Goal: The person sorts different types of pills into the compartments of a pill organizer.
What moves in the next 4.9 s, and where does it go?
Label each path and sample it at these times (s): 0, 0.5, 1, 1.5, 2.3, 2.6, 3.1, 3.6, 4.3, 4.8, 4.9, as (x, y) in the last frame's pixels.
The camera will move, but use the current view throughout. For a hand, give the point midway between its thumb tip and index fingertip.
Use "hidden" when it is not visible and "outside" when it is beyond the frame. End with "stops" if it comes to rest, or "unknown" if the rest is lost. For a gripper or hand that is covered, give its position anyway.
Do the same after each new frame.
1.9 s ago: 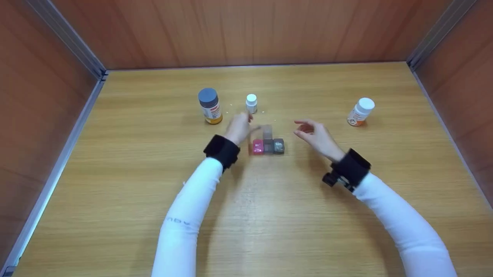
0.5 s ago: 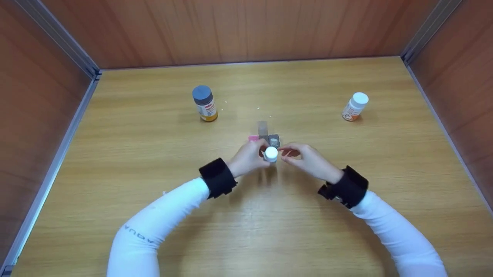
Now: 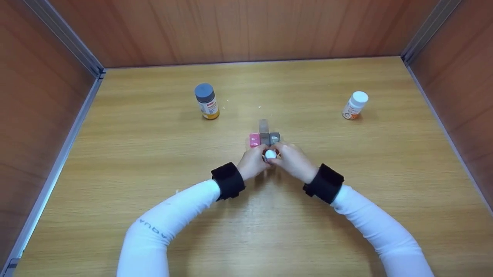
small white bottle cap: (270, 154) (271, 155) (272, 156) (271, 155) (271, 154) (272, 155) (271, 156) (270, 154) (291, 144) (306, 146) (307, 146)
right hand: (266, 156) (265, 156) (265, 159) (267, 155) (267, 154) (265, 155) (265, 156) (266, 156) (288, 145) (302, 146) (303, 146)

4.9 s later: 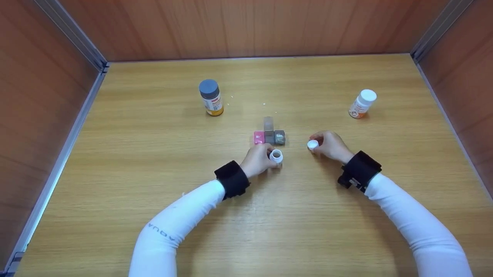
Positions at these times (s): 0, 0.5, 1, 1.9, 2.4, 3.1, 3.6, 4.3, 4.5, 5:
small white pill bottle: (277, 158) (276, 157) (281, 138) (282, 132) (278, 132) (277, 134) (279, 135) (287, 138) (283, 144) (280, 154)
left hand: (274, 160) (275, 160) (279, 142) (256, 140) (257, 143) (261, 144) (261, 144) (269, 139) (276, 145) (279, 156)
right hand: (308, 145) (305, 145) (279, 142) (279, 133) (277, 130) (275, 131) (278, 131) (283, 141) (281, 148) (280, 155)

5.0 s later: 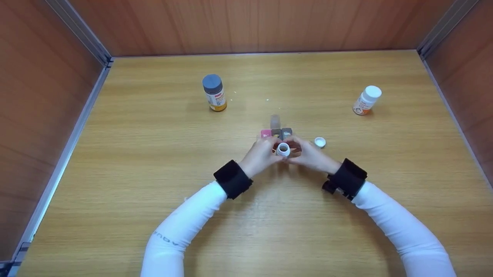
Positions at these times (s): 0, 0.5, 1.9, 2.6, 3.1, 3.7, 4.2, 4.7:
small white bottle cap: (320, 142) (319, 143) (284, 150) stops
right hand: (283, 151) (313, 142) (281, 152) stops

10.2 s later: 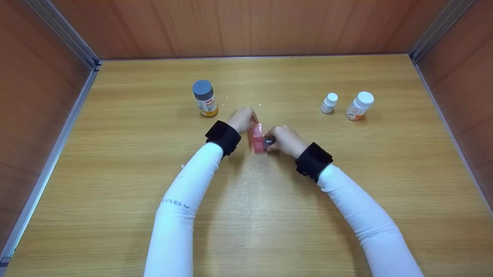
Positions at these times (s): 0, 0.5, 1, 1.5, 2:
supplement bottle with blue-gray cap: (206, 99) (206, 99) (206, 99) (205, 98) (227, 121)
left hand: (252, 124) (250, 126) (198, 95) (202, 96) (222, 114)

